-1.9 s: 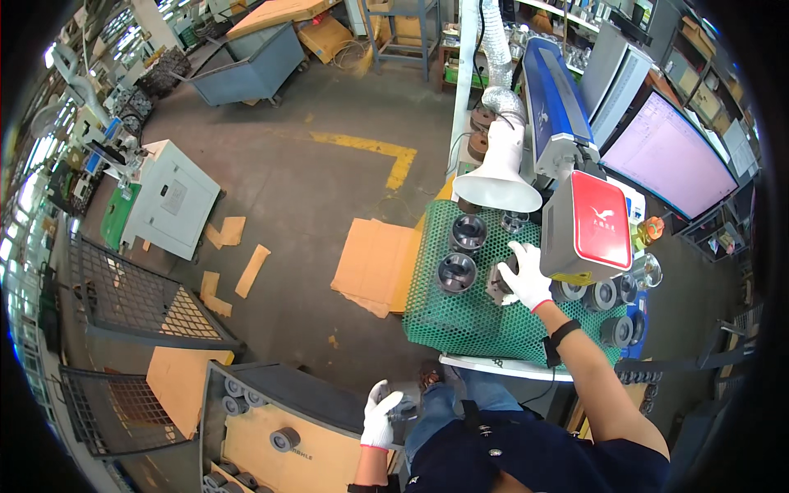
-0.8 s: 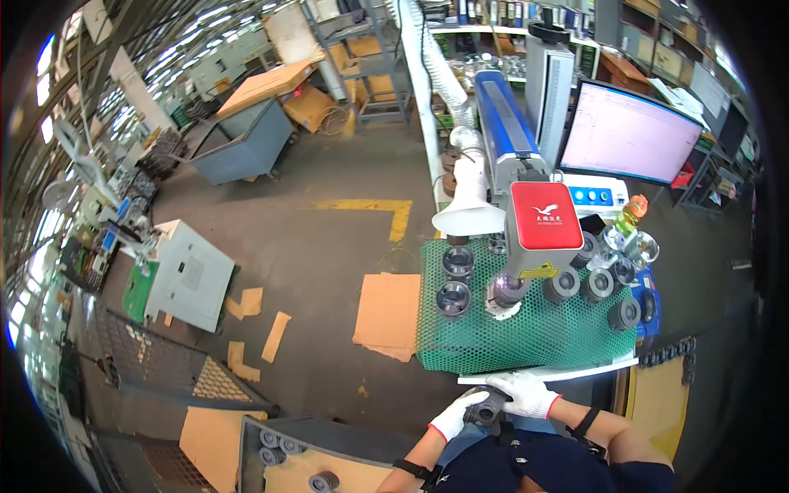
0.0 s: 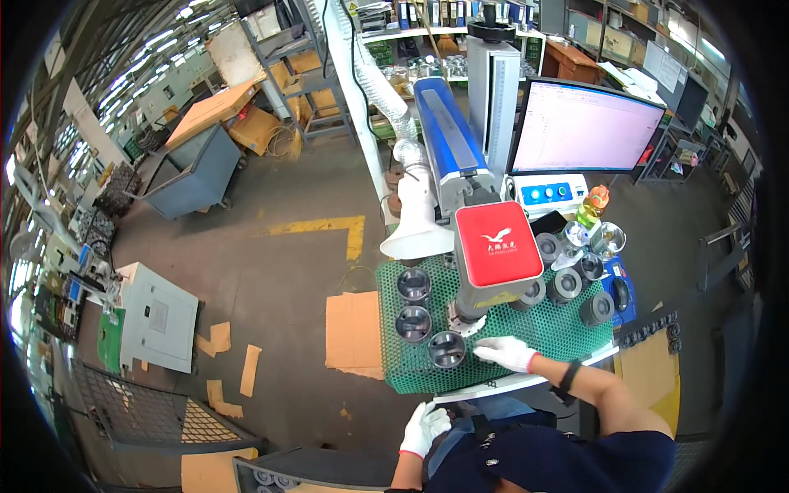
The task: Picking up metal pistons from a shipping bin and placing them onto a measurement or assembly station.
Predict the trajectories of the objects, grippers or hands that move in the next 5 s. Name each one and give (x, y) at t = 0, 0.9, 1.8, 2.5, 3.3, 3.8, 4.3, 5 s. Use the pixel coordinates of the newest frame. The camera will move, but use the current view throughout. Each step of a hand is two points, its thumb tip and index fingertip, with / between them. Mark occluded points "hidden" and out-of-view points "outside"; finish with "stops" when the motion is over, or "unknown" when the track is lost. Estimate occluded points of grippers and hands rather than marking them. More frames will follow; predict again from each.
dark metal piston: (469, 308) (469, 308) hidden (391, 422) (404, 414) (418, 410) (475, 410) (454, 390)
dark metal piston: (530, 292) (484, 380) (540, 345) (462, 307) (460, 310) (468, 304) stops
left hand: (420, 404)/(436, 404) (486, 406)/(468, 389) (484, 306)/(468, 285) (402, 424)/(373, 409) (428, 421)/(384, 399) (444, 414)/(404, 386) (450, 395)/(484, 397) (441, 372)/(457, 368)
right hand: (477, 351)/(477, 345) (482, 366)/(478, 353) (547, 334)/(535, 332) (469, 331)/(466, 294) (457, 310)/(458, 277) (492, 364)/(488, 332) (484, 394)/(473, 386) (459, 383)/(445, 353)

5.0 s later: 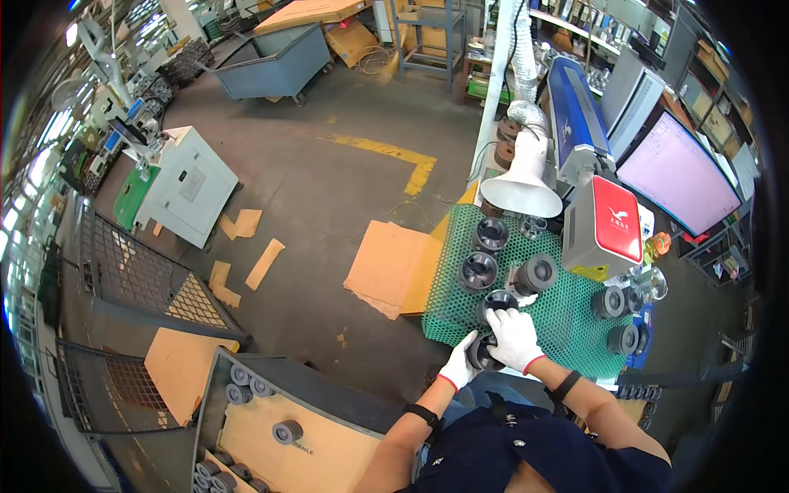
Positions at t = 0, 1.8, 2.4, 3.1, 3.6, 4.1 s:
dark metal piston: (497, 304) hidden (635, 430) (624, 422) stops
dark metal piston: (485, 352) hidden (616, 453) (619, 440) (624, 435) (619, 431)
dark metal piston: (491, 233) outside (612, 492) (631, 425) (641, 411) (645, 408)
dark metal piston: (478, 270) outside outside (621, 426) (632, 411) (637, 408)
left hand: (472, 332)/(487, 335) (503, 342)/(500, 329) (612, 440)/(619, 430) (604, 435)/(611, 429) (607, 432)/(615, 427) (606, 427)/(609, 427)
right hand: (491, 348)/(492, 313) outside outside/(593, 491) (616, 426)/(620, 424) (633, 409)/(632, 409) (625, 410)/(632, 407)

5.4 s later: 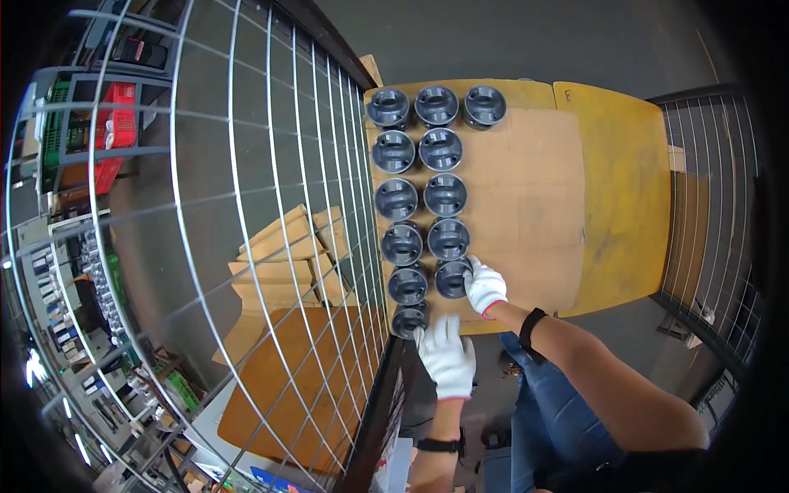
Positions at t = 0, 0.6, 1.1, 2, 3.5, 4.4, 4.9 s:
left hand: (466, 339)/(455, 317) (520, 438)/(506, 430) (562, 471)/(557, 466) (554, 476)/(556, 472) (557, 481)/(561, 476) (536, 483)/(532, 483) (539, 479)/(534, 479)
right hand: (467, 272)/(470, 258) (503, 311)/(510, 284) (605, 328)/(605, 323) (461, 431)/(465, 427) (528, 490)/(525, 488) outside (537, 492)/(537, 489)

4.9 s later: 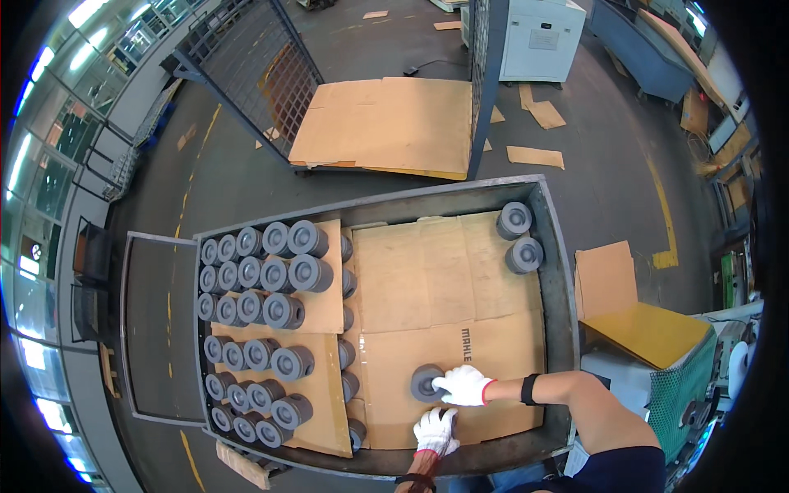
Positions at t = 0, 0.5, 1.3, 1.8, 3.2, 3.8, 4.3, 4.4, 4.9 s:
grey metal piston: hidden hidden hidden (438, 422) (523, 423) (658, 468) stops
grey metal piston: (524, 255) (524, 253) (489, 398) stops
grey metal piston: (514, 219) (514, 219) (514, 219) (509, 232) (664, 459) (684, 444) stops
left hand: (457, 441)/(455, 411) (458, 441)/(455, 410) (459, 441)/(458, 410) (458, 443)/(456, 412) (520, 421)/(524, 415) (647, 471)/(658, 470) (641, 482)/(658, 477) (631, 469)/(648, 457) (438, 456)/(422, 441)
right hand: (445, 399)/(439, 386) (509, 267)/(521, 255) (487, 311)/(484, 292) (499, 248)/(512, 238) (651, 461)/(655, 460) (640, 482)/(649, 476) (612, 485)/(616, 479) (607, 481)/(612, 472) (527, 453)/(527, 432)

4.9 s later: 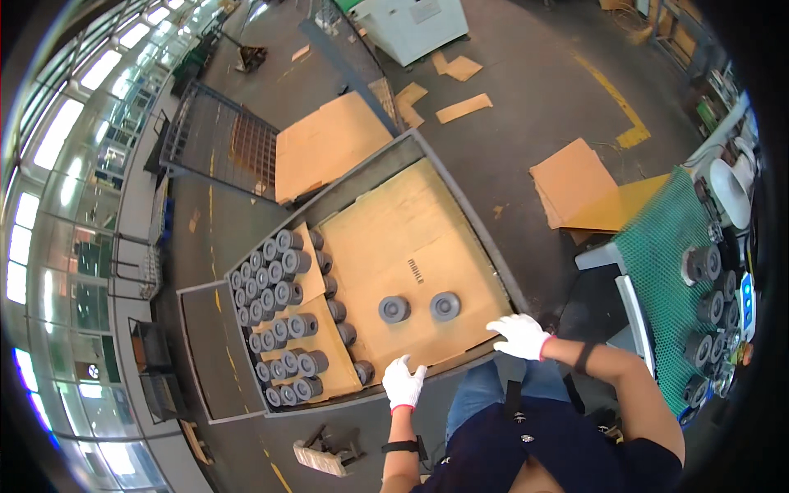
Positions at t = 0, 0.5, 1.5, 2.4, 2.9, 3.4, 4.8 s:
dark metal piston: (704, 263) (704, 263) (704, 263) (704, 263) (704, 263) (704, 263) (681, 236)
grey metal piston: (393, 309) (393, 309) (599, 274) (679, 263) (679, 253) (685, 243) (721, 283)
grey metal piston: (445, 306) (443, 312) (689, 320) (693, 314) (701, 317) stops
left hand: (424, 368)/(408, 357) (406, 316)/(375, 304) (593, 297)/(582, 249) (667, 284)/(681, 243) (545, 236)/(537, 230) (660, 279)/(662, 246) (685, 242)/(675, 211)
right hand: (496, 347)/(491, 328) (450, 324)/(437, 302) (671, 334)/(692, 311) (674, 324)/(700, 307) (656, 269)/(678, 238) (685, 234)/(673, 231) (701, 295)/(718, 286)

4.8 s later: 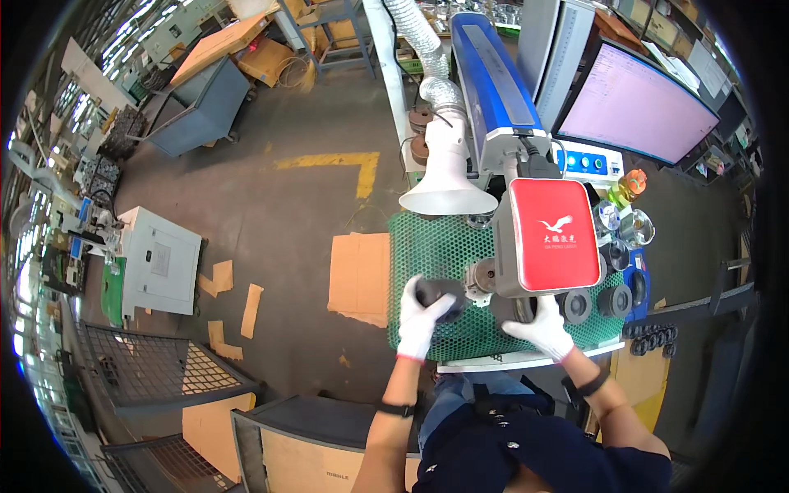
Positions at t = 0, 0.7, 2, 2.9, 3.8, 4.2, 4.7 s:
dark metal piston: (440, 299) (398, 399) (378, 384) (425, 399) (431, 242) stops
grey metal piston: (512, 309) (485, 272) (491, 277) stops
grey metal piston: (534, 317) (534, 317) (534, 317) (534, 317) (534, 317) (527, 314) (418, 393)
left hand: (449, 298)/(419, 277) (398, 394)/(384, 381) (409, 382)/(363, 344) (413, 378)/(425, 370) (421, 358)/(419, 349) (415, 373)/(414, 361) (449, 419)/(432, 400)
right hand: (508, 322)/(523, 279) (486, 289)/(490, 247) (507, 360)/(509, 340) (434, 390)/(423, 378) (485, 361)/(478, 346) (534, 332)/(512, 302) (426, 411)/(406, 360)

